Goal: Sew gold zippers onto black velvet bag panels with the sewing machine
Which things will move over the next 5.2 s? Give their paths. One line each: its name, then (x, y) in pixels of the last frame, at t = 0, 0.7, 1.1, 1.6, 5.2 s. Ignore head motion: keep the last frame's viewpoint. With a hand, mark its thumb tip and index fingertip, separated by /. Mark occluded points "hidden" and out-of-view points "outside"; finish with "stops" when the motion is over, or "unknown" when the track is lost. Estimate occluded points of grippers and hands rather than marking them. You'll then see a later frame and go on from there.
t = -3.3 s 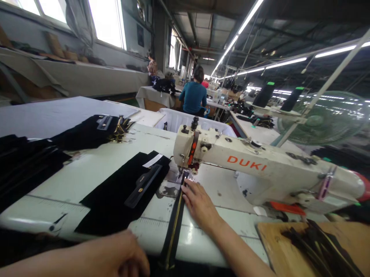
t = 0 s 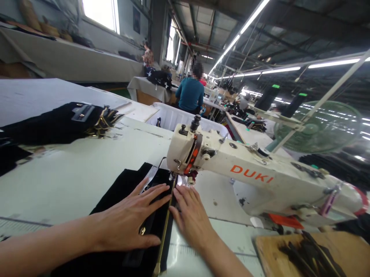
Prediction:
black velvet bag panel with leather patch and white label: (124, 225) (134, 210) (133, 211) (130, 220) (123, 216)
gold zipper on black tape: (166, 225) (168, 217) (169, 217) (169, 218) (170, 205)
left hand: (155, 239)/(174, 198) (157, 237)/(174, 192) (157, 235)/(175, 191) (161, 227)/(172, 198) outside
right hand: (171, 207)/(171, 189) (173, 199)/(172, 183) (173, 200)/(172, 184) (168, 223)/(170, 205) unknown

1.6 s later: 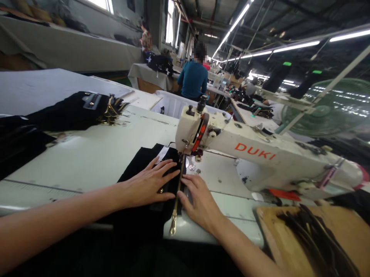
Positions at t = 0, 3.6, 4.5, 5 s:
gold zipper on black tape: (178, 192) (179, 182) stops
left hand: (172, 198)/(180, 176) outside/(223, 273) outside/(214, 249) outside/(216, 251)

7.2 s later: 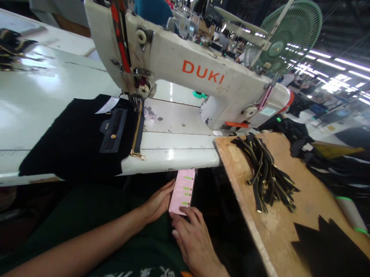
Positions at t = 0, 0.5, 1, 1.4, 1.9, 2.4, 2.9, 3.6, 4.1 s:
right hand: (176, 229)/(169, 223) (176, 225)/(170, 221) (178, 224)/(171, 220) (179, 223)/(172, 219) (178, 225)/(171, 221) (180, 226)/(173, 220) (176, 226)/(172, 223) (182, 222)/(176, 220) (177, 210)/(175, 199)

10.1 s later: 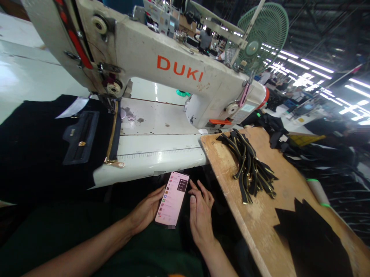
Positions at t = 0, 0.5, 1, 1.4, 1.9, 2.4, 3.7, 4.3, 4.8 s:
right hand: (192, 197)/(186, 193) (192, 196)/(186, 193) (193, 196)/(186, 193) (192, 196)/(186, 193) (192, 196)/(186, 194) (188, 199)/(182, 193) (194, 197)/(188, 194) (193, 197)/(187, 195) (175, 196)/(173, 191)

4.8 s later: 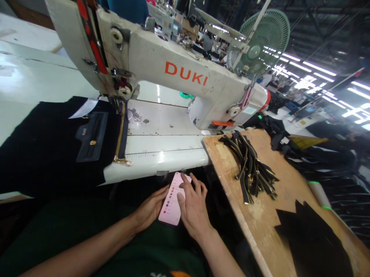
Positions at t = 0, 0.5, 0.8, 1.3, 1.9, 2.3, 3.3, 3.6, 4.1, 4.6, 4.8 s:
right hand: (179, 195)/(177, 190) (184, 197)/(180, 193) (198, 200)/(192, 197) (177, 195)/(175, 190) (201, 198)/(195, 196) (194, 197)/(189, 195) (196, 197)/(191, 196) (200, 195)/(195, 193) (195, 198)/(190, 200) stops

